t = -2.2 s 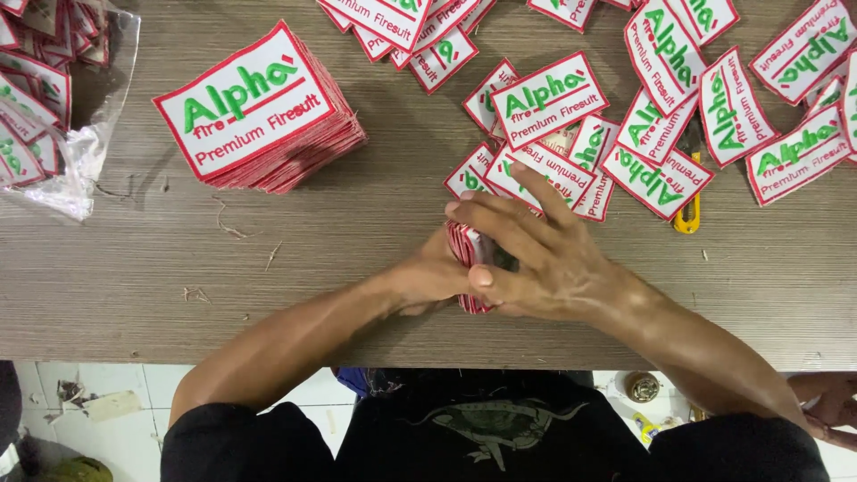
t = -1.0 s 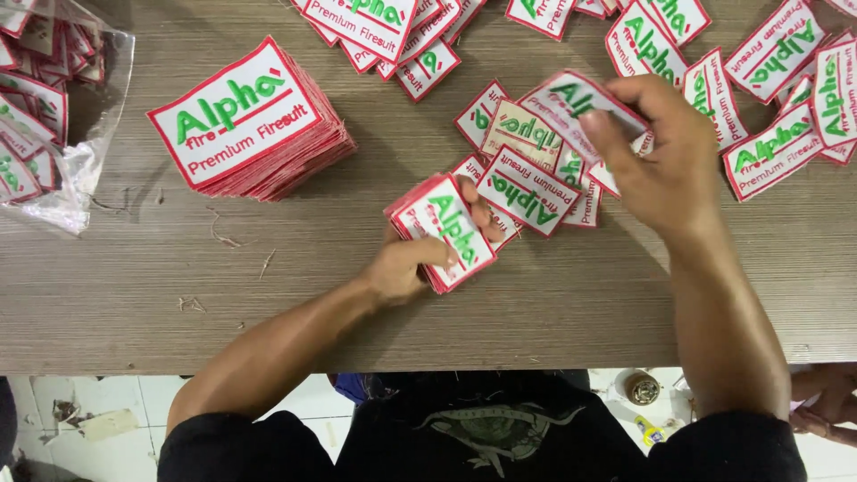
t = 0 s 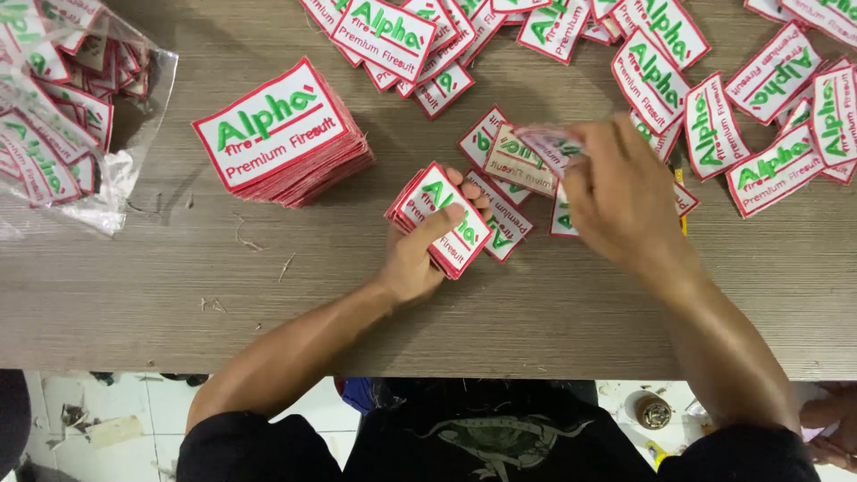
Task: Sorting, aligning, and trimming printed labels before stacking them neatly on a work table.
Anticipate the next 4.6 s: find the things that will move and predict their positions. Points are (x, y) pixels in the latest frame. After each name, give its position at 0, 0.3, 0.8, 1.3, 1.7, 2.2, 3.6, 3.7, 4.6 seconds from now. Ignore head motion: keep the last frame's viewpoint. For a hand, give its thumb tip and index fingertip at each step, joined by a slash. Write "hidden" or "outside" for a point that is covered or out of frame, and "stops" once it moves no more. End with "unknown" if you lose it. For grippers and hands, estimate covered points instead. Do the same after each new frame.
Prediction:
small stack of red-edged Alpha labels: (439, 220) (449, 226) (454, 245) (436, 216) stops
white Alpha label: (552, 143) (467, 225) hidden hidden hidden hidden hidden hidden hidden
white Alpha label: (552, 150) (464, 230) hidden hidden hidden hidden hidden hidden hidden
Alpha label with beige back: (524, 162) (524, 162) (524, 162) (524, 157) (538, 98) (505, 170) hidden hidden hidden
white Alpha label: (569, 208) (569, 208) (569, 208) (569, 208) (569, 208) (569, 208) (565, 193) (562, 177) hidden
white Alpha label: (498, 218) (498, 218) (498, 218) (498, 218) (498, 218) (498, 218) (498, 218) (498, 218) (517, 177)
left hand: (467, 212)/(462, 175) (482, 229)/(477, 191) (485, 266)/(499, 218) (467, 226)/(459, 171) (468, 222)/(464, 172) (475, 216)/(476, 191) (448, 207)/(467, 181) (453, 207)/(466, 178) (467, 240)/(472, 182)
right hand: (579, 155)/(573, 135) (481, 236)/(478, 188) (480, 292)/(419, 224) (528, 181)/(549, 109) (562, 106)/(572, 88) (525, 156)/(515, 136) (586, 187)/(554, 159) (599, 171)/(582, 146) (573, 173)/(560, 181)

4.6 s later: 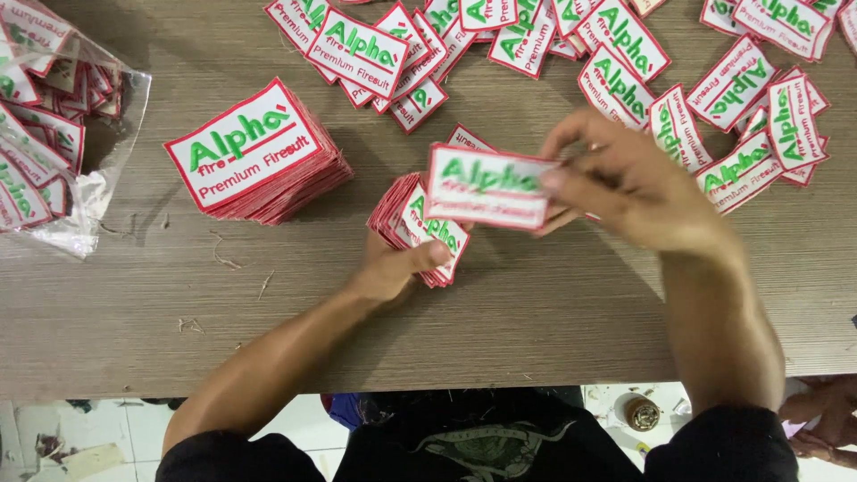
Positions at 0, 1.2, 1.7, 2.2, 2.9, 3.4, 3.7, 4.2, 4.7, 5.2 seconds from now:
small stack of red-edged Alpha labels: (419, 230) (388, 224) (395, 221) (394, 222) (395, 221) (398, 220) (402, 218) (411, 228) (433, 259) (447, 255)
white Alpha label: (467, 141) (467, 141) (467, 141) (467, 141) (467, 141) (509, 133) (505, 156) (476, 224) hidden hidden
white Alpha label: hidden (488, 108) (473, 122) (464, 137) (493, 177) (494, 134) (477, 157) (453, 227) hidden hidden
white Alpha label: (616, 88) (616, 88) (616, 88) (616, 88) (616, 88) (616, 88) (616, 88) (616, 88) (616, 88) (605, 73)
white Alpha label: (678, 131) (678, 131) (678, 131) (678, 131) (678, 131) (678, 131) (678, 131) (678, 131) (678, 131) (704, 137)
white Alpha label: (619, 150) (619, 150) (619, 150) (619, 150) (619, 150) (619, 150) (619, 150) (619, 150) (619, 150) (600, 161)
left hand: (447, 250)/(451, 193) (406, 236)/(397, 185) (417, 215)/(408, 181) (415, 215)/(412, 182) (415, 214)/(411, 183) (417, 221)/(408, 180) (418, 215)/(410, 178) (419, 233)/(423, 233) (459, 283)/(446, 170) (465, 275)/(472, 175)
right hand: (546, 183)/(534, 190) (531, 121)/(533, 117) (514, 135)/(516, 112) (509, 138)/(509, 124) (486, 205)/(508, 164) (523, 146)/(511, 131) (501, 166)/(501, 164) (437, 286)/(444, 185) (441, 273)/(399, 246) (578, 93)/(632, 34)

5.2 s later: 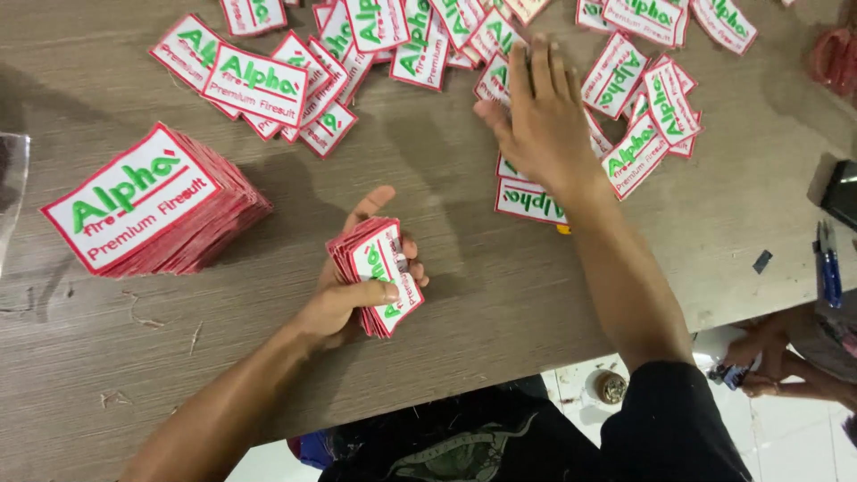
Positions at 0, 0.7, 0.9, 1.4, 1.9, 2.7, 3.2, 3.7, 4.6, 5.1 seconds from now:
small stack of red-edged Alpha labels: (378, 276) (362, 265) (362, 266) (356, 264) (343, 254) (348, 260) (370, 283) (371, 289) (373, 298) (373, 297)
white Alpha label: (501, 83) (414, 144) (417, 152) (397, 174) (361, 252) hidden hidden hidden hidden hidden
white Alpha label: (593, 131) (441, 191) (441, 192) (444, 156) (401, 225) (374, 252) hidden hidden hidden hidden
white Alpha label: (512, 163) (461, 237) stops
left hand: (398, 294)/(392, 194) (379, 279)/(374, 190) (379, 278)/(376, 189) (377, 275)/(358, 185) (372, 262)/(329, 185) (369, 252)/(349, 182) (361, 282)/(352, 175) (357, 256)/(355, 180) (374, 316)/(382, 193) (349, 328)/(366, 181)
right hand: (481, 104)/(518, 47) (422, 205)/(429, 116) (417, 201)/(433, 135) (417, 148)/(432, 158) (384, 216)/(402, 238) (384, 239)/(373, 157) (388, 324)/(342, 267) (371, 324)/(329, 272) (356, 320)/(339, 302) (370, 301)/(334, 281)

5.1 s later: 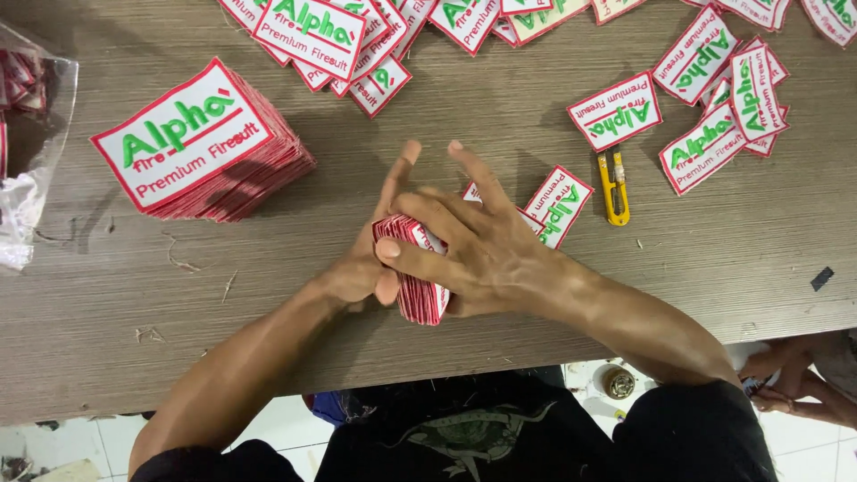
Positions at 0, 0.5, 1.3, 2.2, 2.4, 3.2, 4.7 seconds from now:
small stack of red-edged Alpha labels: (414, 268) (411, 265) (409, 238) (407, 243) (405, 243) (406, 245) (405, 236)
white Alpha label: (498, 209) (498, 209) (498, 209) (543, 205) (531, 213) (543, 151) (456, 202)
white Alpha label: (557, 208) (557, 208) (557, 208) (547, 210) (534, 214) (548, 152) (462, 199)
white Alpha label: (615, 111) (615, 111) (623, 106) (555, 193) (543, 204) (562, 140) (479, 188)
left hand: (391, 298)/(416, 146) (423, 278)/(415, 156) (429, 249)/(430, 183) (434, 255)/(432, 189) (432, 256)/(431, 191) (434, 259)/(432, 192) (436, 251)/(422, 175)
right hand: (408, 272)/(379, 247) (414, 287)/(372, 230) (628, 97)/(621, 76) (598, 188)/(560, 204) (580, 169)/(546, 174) (563, 147)/(547, 142) (495, 196)/(481, 182)

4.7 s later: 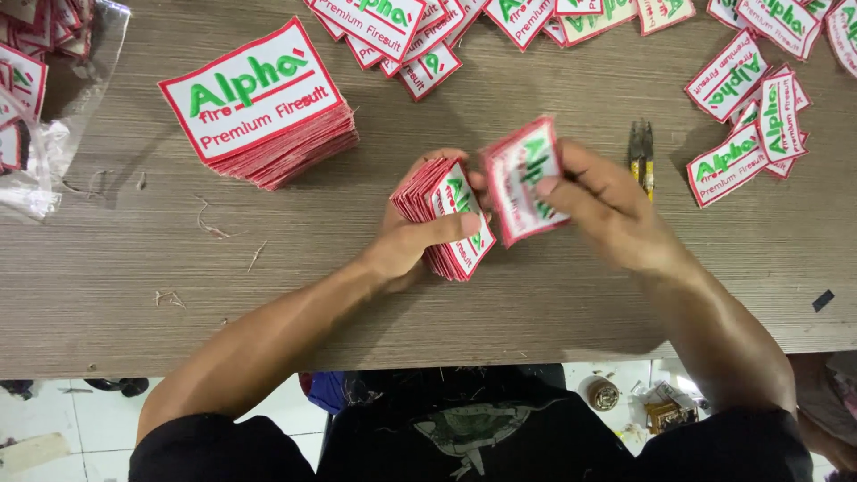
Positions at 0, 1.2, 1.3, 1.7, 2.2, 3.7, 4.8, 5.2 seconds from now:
small stack of red-edged Alpha labels: (445, 218) (444, 244) (453, 243) (465, 251) (501, 171) (493, 226) (519, 292) (515, 297)
left hand: (477, 235)/(465, 161) (467, 260)/(449, 139) (472, 267)/(438, 133) (476, 286)/(455, 169) (483, 247)/(460, 154) (528, 301)/(544, 163) (513, 335)/(497, 323) (517, 335)/(506, 323)
right hand: (539, 186)/(525, 172) (453, 289)/(454, 184) (480, 317)/(506, 138) (485, 283)/(467, 202) (521, 197)/(513, 144) (514, 261)/(501, 192) (527, 275)/(501, 218) (530, 260)/(517, 235)

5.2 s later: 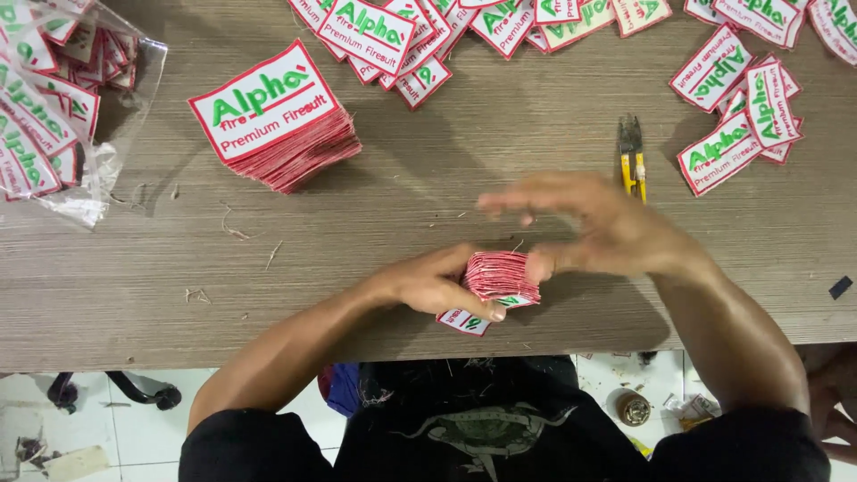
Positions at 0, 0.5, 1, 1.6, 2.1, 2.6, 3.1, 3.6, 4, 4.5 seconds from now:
small stack of red-edged Alpha labels: (502, 278) (502, 284) (506, 282) (504, 286) (499, 284) (498, 275) (497, 270) stops
yellow thread snips: (632, 163) (632, 163) (632, 163) (632, 163) (632, 163) (632, 163) (632, 163) (632, 163) (632, 158) (547, 241)
left hand: (504, 313)/(496, 304) (501, 323)/(498, 310) (514, 322)/(508, 304) (506, 320)/(497, 306) (497, 322)/(492, 305) (497, 314)/(486, 300) (500, 312)/(500, 296) (505, 300)/(511, 293) (508, 297)/(515, 275) (504, 289)/(517, 252)
right hand: (512, 241)/(497, 217) (511, 233)/(508, 235) (521, 243)/(513, 237) (534, 251)/(533, 276) (515, 257)/(507, 257) (518, 241)/(512, 258) (538, 221)/(518, 178) (609, 161)/(659, 158) (623, 178)/(636, 173) (533, 250)/(546, 238)

